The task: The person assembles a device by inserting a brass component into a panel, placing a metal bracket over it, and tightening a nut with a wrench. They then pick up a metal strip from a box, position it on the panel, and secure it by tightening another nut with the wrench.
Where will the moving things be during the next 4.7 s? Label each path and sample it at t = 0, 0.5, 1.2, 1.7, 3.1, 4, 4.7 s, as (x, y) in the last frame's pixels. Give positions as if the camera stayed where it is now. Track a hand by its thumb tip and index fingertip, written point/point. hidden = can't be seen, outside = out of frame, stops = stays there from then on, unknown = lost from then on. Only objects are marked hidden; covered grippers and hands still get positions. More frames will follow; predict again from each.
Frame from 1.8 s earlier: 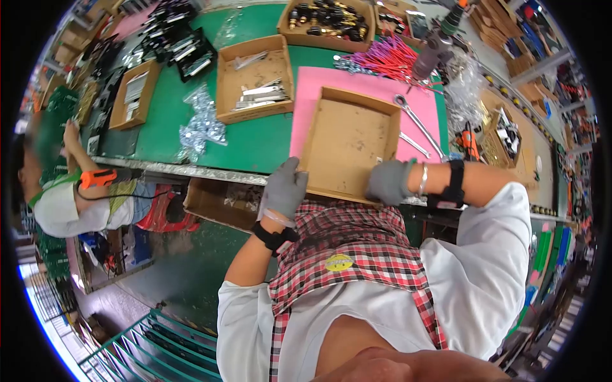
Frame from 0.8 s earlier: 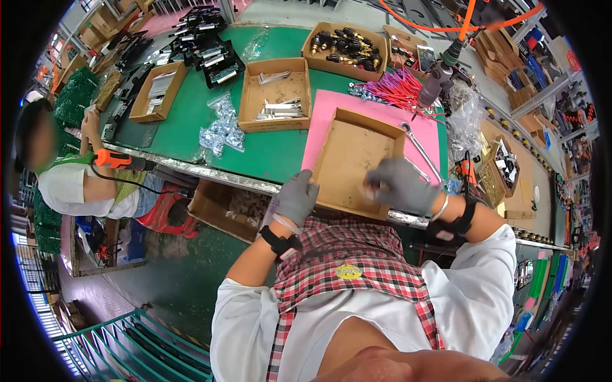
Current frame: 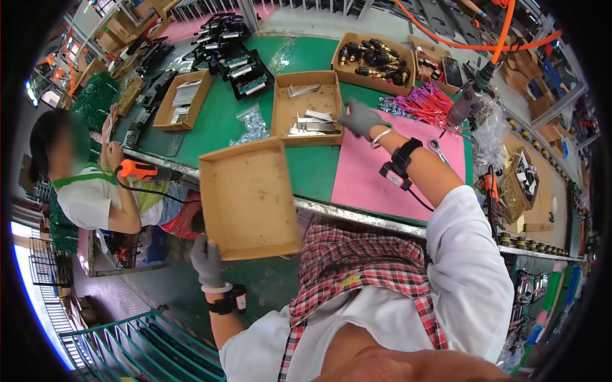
empty cardboard tray: (249, 201) (222, 196) (288, 176) (310, 8) (316, 16) stops
black panel with green circuit board: (240, 62) (240, 62) (240, 62) hidden (238, 66) (302, 74) (395, 181)
left hand: (211, 241)/(210, 243) (192, 245)/(195, 245) (238, 219)/(240, 213) (285, 20)/(288, 28) (216, 71)/(215, 78) (246, 68)/(250, 77) (393, 143)/(386, 127)
right hand: (335, 117)/(344, 108) (336, 128)/(345, 123) (403, 194)/(395, 183) (406, 219)/(398, 209) (417, 208)/(411, 208) (427, 193)/(416, 192) (420, 199)/(411, 189)

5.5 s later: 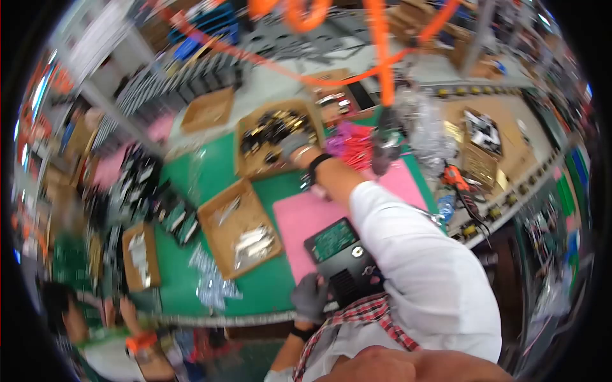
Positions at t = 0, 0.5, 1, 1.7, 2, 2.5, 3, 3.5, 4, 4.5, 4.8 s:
black panel with green circuit board: (344, 262) (341, 264) (328, 263) stops
small red terminal post: hidden hidden (393, 264) (375, 250) (379, 244) (374, 236) stops
small open-end wrench: (400, 225) (400, 225) (400, 225) (397, 226) (410, 220) (419, 225) stops
left hand: (322, 281)/(317, 277) (324, 281)/(317, 270) (363, 275)/(357, 261) (370, 251)/(373, 248) (379, 247)/(381, 243) (380, 236)/(375, 232) (372, 231)/(377, 236) (376, 234)/(380, 243) (377, 237)/(381, 240) (368, 231)/(376, 237) (366, 229)/(372, 242)
right hand: (279, 154)/(283, 141) (273, 185)/(281, 177) (397, 265)/(396, 265) (401, 232)/(402, 220) (409, 227)/(411, 222) (381, 230)/(383, 227) (372, 228)/(378, 222) (374, 234)/(372, 220) (379, 233)/(378, 223) (381, 235)/(382, 228) (381, 233)/(376, 221)

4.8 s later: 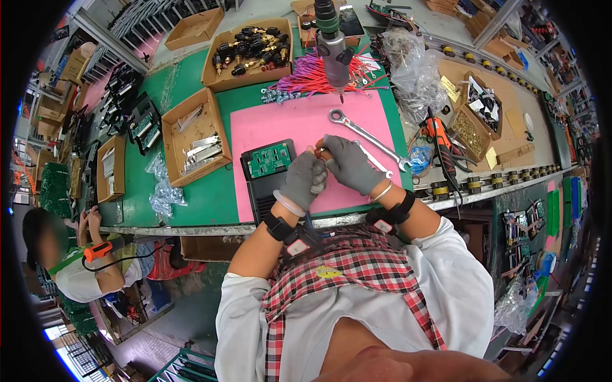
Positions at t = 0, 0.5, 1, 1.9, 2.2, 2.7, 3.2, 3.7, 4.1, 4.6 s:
small red terminal post: (318, 153) (319, 152) (322, 149) (323, 149) (323, 151) (324, 150) (322, 150) (321, 152) (320, 155) (276, 181)
small metal nut: hidden hidden hidden hidden (329, 152) (332, 156) (336, 159) (340, 163) stops
left hand: (311, 148)/(315, 163) (316, 147)/(319, 158) (316, 146)/(321, 155) (318, 146)/(324, 156) (319, 147)/(323, 156) (319, 146)/(323, 154) (317, 145)/(321, 153) (317, 148)/(319, 157) (314, 150)/(319, 162) (270, 176)/(279, 186)
right hand: (328, 157)/(323, 141) (328, 151)/(327, 138) (331, 148)/(322, 141) (330, 152)/(324, 146) (329, 148)/(323, 142) (333, 148)/(326, 142) (337, 148)/(329, 138) (347, 146)/(332, 135) (328, 158)/(322, 145) (315, 165)/(314, 156)

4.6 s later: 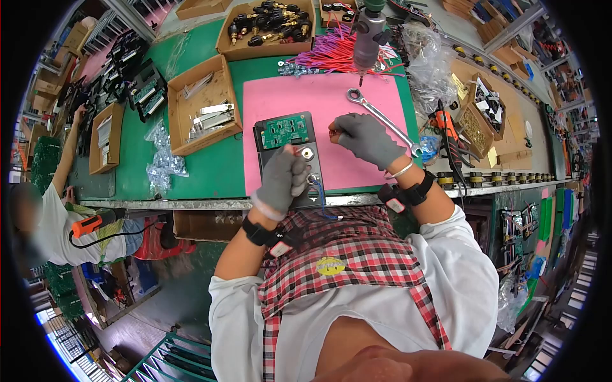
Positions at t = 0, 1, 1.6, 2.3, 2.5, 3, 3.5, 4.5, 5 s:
small red terminal post: (295, 151) (301, 171) (298, 167) (300, 167) (299, 167) (300, 167) (300, 166) hidden hidden
red insulating ring: (334, 134) (335, 138) (335, 138) (335, 138) (335, 138) (334, 137) (316, 144) (295, 166) (298, 160)
left hand: (290, 145)/(298, 156) (283, 174)/(304, 166) (287, 171)/(302, 174) (285, 176)/(290, 182) (285, 175)/(290, 182) (297, 179)/(304, 184) (297, 176)/(303, 182) (302, 186)/(309, 178) (286, 195)/(298, 171)
right hand: (336, 139)/(334, 131) (313, 173)/(313, 145) (317, 161)/(318, 143) (344, 136)/(343, 132) (343, 136)/(343, 131) (341, 139)/(338, 135) (325, 151)/(316, 145) (300, 167)/(300, 165) (301, 160)/(299, 153)

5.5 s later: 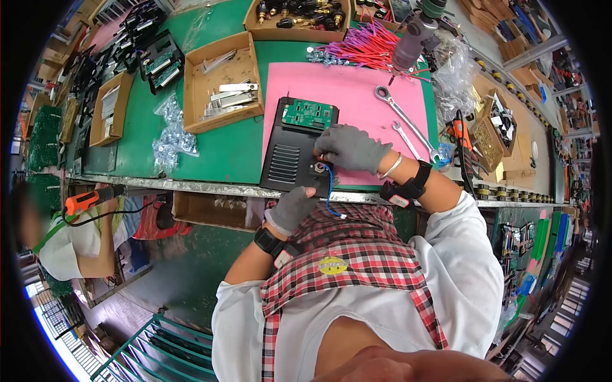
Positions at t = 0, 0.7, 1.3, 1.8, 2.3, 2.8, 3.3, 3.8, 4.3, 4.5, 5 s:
small metal nut: (382, 140) (382, 140) (382, 140) (382, 140) (366, 141) (323, 158) stops
left hand: (313, 196)/(317, 177) (313, 199)/(317, 190) (318, 197)/(314, 193) (310, 192)/(326, 168) (311, 193)/(326, 167) (319, 193)/(315, 193) (319, 194)/(317, 195) (320, 194)/(316, 192) (313, 196)/(317, 179) (312, 197)/(317, 176) (322, 190)/(319, 188)
right hand: (327, 158)/(322, 154) (330, 159)/(326, 154) (331, 162)/(328, 157) (380, 132)/(376, 128) (367, 145)/(363, 140) (330, 162)/(327, 157) (326, 161)/(331, 156) (327, 162)/(330, 155) (331, 162)/(327, 157) (329, 160)/(330, 157) (331, 152)/(332, 145)

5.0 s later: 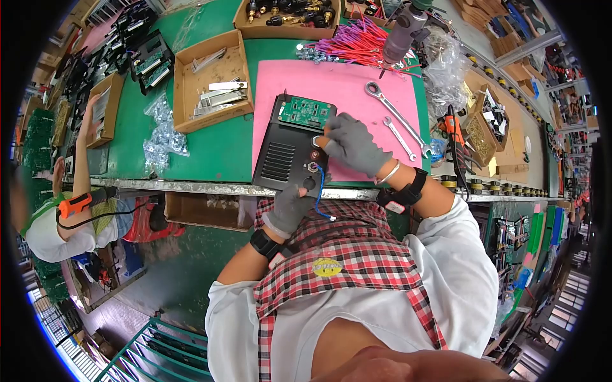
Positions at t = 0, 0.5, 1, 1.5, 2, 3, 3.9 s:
left hand: (313, 187)/(311, 185) (310, 192)/(306, 187) (313, 194)/(309, 191) (304, 194)/(311, 175) (308, 196)/(315, 176) (293, 186)/(313, 164) (307, 185)/(302, 188)

